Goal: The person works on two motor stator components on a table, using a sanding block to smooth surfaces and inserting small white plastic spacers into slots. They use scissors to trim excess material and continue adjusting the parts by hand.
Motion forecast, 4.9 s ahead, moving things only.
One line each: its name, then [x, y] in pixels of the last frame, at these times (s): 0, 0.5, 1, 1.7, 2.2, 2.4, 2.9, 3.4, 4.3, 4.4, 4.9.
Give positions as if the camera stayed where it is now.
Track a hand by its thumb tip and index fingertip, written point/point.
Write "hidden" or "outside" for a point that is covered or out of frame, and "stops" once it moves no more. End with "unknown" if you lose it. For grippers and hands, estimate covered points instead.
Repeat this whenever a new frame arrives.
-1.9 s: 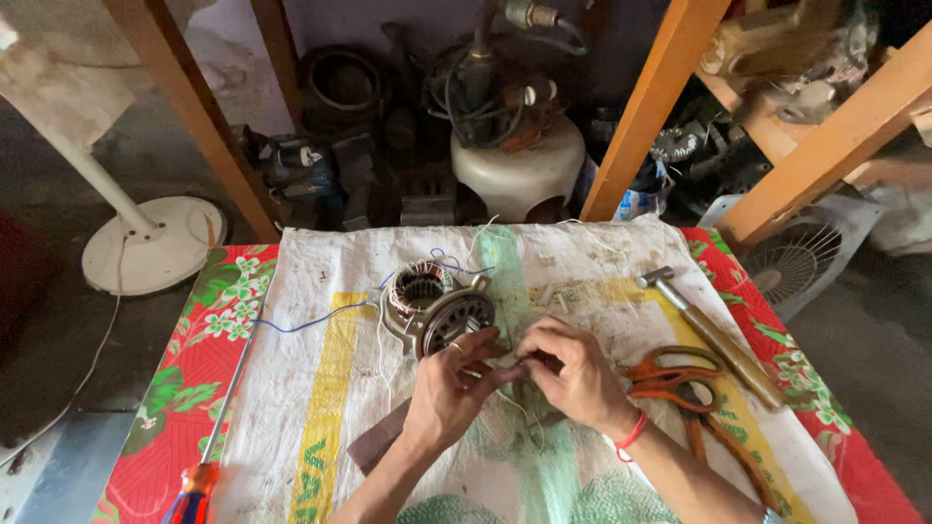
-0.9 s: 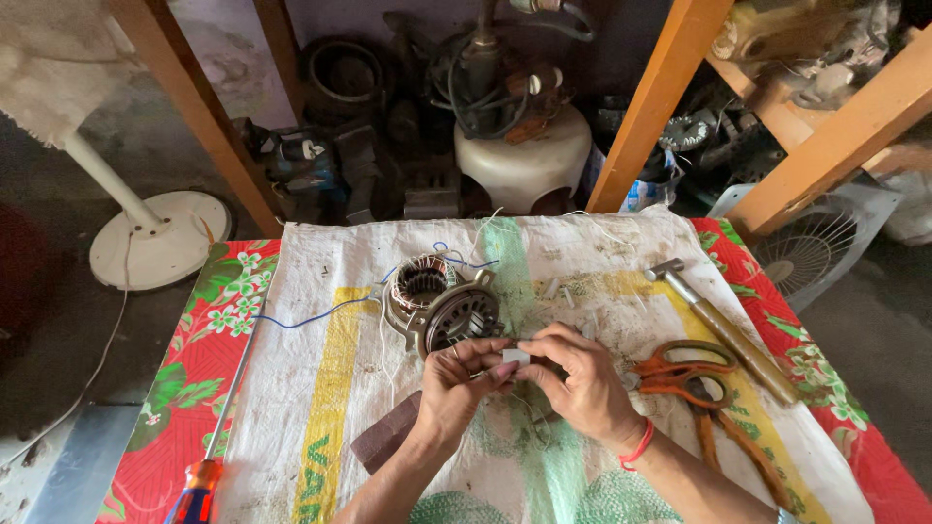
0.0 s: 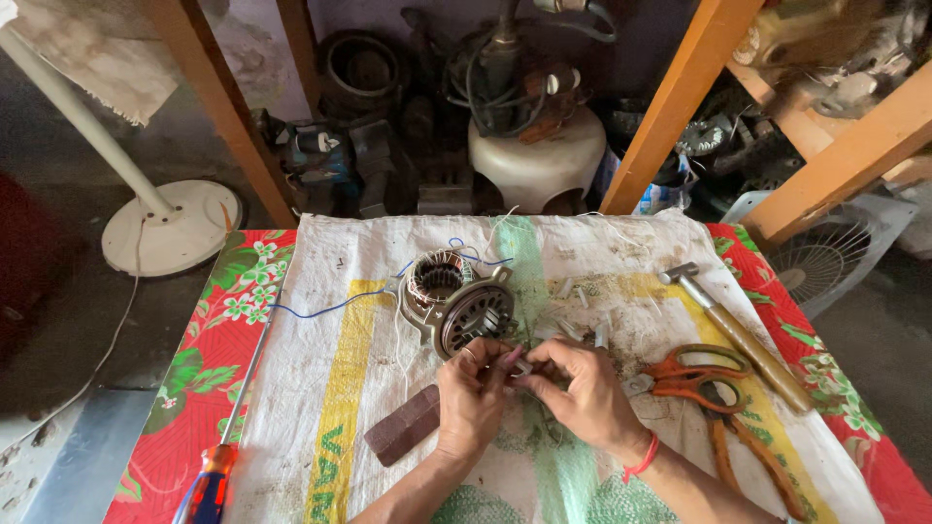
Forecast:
round slotted metal stator without windings: [475, 317] [472, 316] [476, 322] [482, 323] [484, 326] [486, 326] [492, 326] [491, 324] [493, 325] [492, 323] [486, 321]
small white plastic spacer: [521, 368] [515, 340] hidden hidden hidden hidden hidden hidden hidden hidden hidden
left hand: [516, 355]/[516, 360] [477, 334]/[474, 321] [455, 312]/[442, 264] [476, 319]/[471, 297] [474, 321]/[468, 305] [477, 322]/[469, 306] [479, 325]/[473, 309] [478, 324]/[474, 306] [480, 326]/[477, 307] [480, 322]/[474, 306] [473, 317]/[469, 302]
right hand: [529, 382]/[534, 371] [528, 349]/[534, 348] [528, 343]/[513, 336] [511, 351]/[506, 341] [498, 350]/[513, 341] [507, 356]/[533, 330] [511, 353]/[507, 308] [512, 338]/[513, 305] [515, 340]/[513, 309] [514, 338]/[513, 306] [498, 353]/[510, 342]

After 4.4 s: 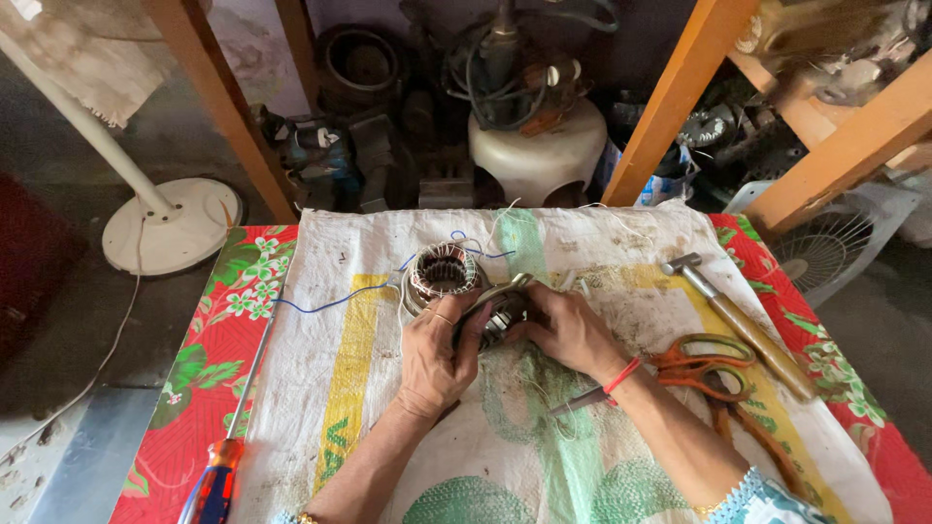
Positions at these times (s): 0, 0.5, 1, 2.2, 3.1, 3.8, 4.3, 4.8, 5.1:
round slotted metal stator without windings: [495, 314] [490, 313] [487, 314] [495, 320] [484, 316] stops
left hand: [483, 314]/[478, 298] [476, 308]/[473, 294] [478, 307]/[472, 294] [496, 327]/[487, 309] [495, 341]/[475, 278] [484, 311]/[472, 285] stops
right hand: [517, 330]/[516, 298] [502, 345]/[513, 333] [531, 355]/[519, 339] [529, 329]/[529, 273] [523, 328]/[509, 280] [523, 324]/[534, 298] [508, 343]/[507, 333] [515, 337]/[506, 330] [519, 340]/[509, 332]

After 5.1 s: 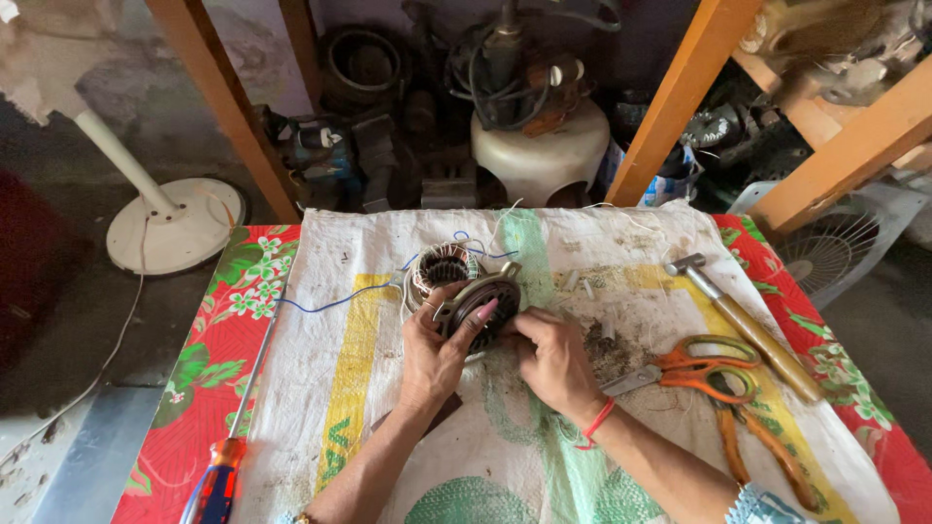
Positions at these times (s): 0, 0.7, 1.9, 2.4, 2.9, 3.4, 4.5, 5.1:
left hand: [489, 310]/[477, 287] [486, 311]/[474, 288] [464, 297]/[466, 288] [465, 300]/[465, 291] [465, 298]/[464, 288] [468, 301]/[467, 288] [472, 307]/[474, 292] [473, 311]/[474, 309]
right hand: [520, 341]/[510, 333] [507, 340]/[516, 329] [505, 343]/[516, 329] [508, 342]/[507, 334] [527, 350]/[511, 321] [520, 333]/[527, 312] stops

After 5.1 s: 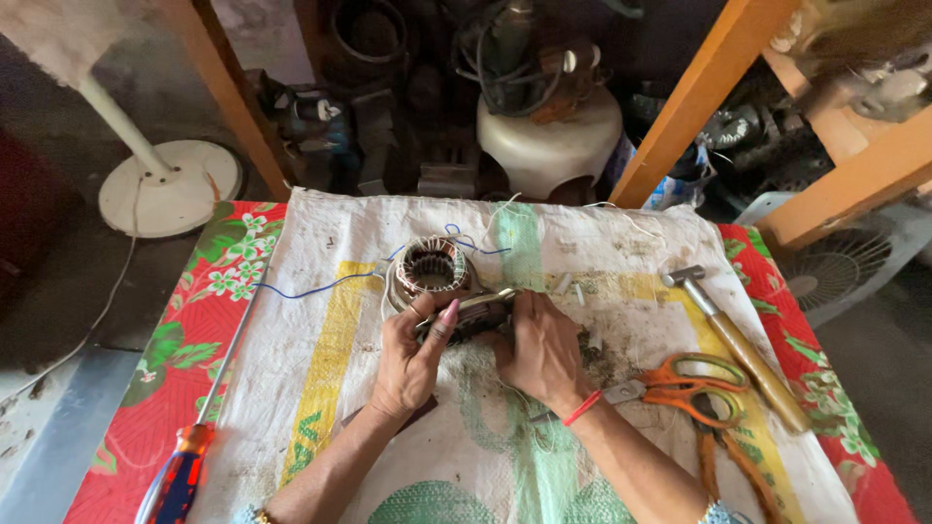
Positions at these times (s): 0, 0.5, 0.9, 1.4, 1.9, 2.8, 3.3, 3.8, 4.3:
round slotted metal stator without windings: [469, 316] [471, 316] [510, 353] [506, 360] [507, 359] [513, 361] [504, 364] [501, 339] [488, 322]
left hand: [454, 310]/[457, 307] [459, 315]/[463, 301] [512, 412]/[517, 352] [489, 394]/[488, 298] [506, 396]/[467, 287] [508, 471]/[541, 326] [493, 431]/[505, 302] [505, 374]/[472, 278] [472, 359]/[469, 278]
right hand: [490, 335]/[513, 305] [482, 343]/[489, 311] [507, 346]/[497, 325] [509, 348]/[502, 325] [509, 347]/[502, 325] [515, 342]/[503, 315] [511, 342]/[502, 311] [523, 334]/[515, 312] [502, 353]/[495, 285]

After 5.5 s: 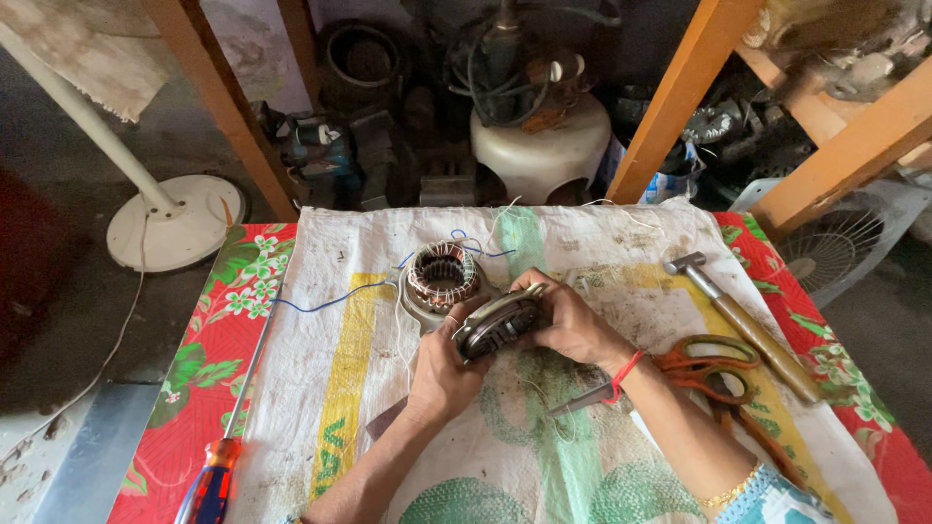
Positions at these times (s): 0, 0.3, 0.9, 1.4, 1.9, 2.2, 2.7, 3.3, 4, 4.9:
round slotted metal stator without windings: [499, 323] [499, 323] [500, 322] [497, 318] [497, 326] [519, 326] [508, 319] [494, 320] stops
orange-handled scissors: [666, 368] [666, 368] [666, 368] [666, 368] [666, 368] [666, 368] [649, 369] [662, 350] [630, 374] [608, 383]
left hand: [490, 358]/[485, 296] [492, 358]/[481, 303] [491, 358]/[473, 302] [491, 356]/[466, 303] [515, 346]/[491, 299] [518, 351]/[514, 296] [500, 319]/[505, 290] [490, 303]/[494, 285] stops
right hand: [515, 349]/[512, 304] [520, 345]/[515, 305] [516, 350]/[507, 307] [520, 340]/[508, 296] [591, 304]/[584, 262] [519, 421]/[527, 401] [624, 394]/[619, 375] [603, 349]/[591, 325] [572, 361]/[558, 342] [565, 370]/[546, 348]

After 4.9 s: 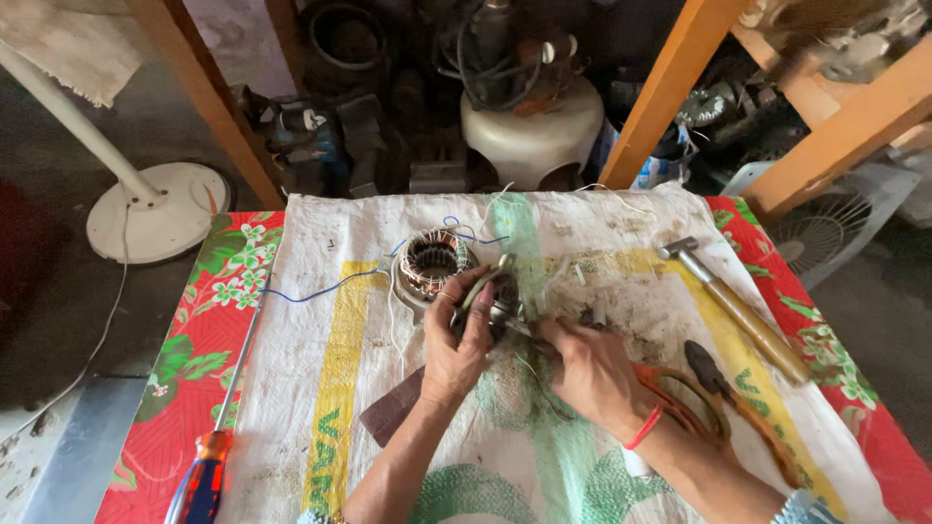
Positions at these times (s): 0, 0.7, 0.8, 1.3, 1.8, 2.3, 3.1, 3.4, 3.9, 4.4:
orange-handled scissors: [603, 370] [620, 362] stops
right hand: [560, 357]/[541, 335] [566, 345]/[557, 324] [563, 347]/[552, 326] [566, 343]/[554, 324] [562, 344]/[548, 323] stops

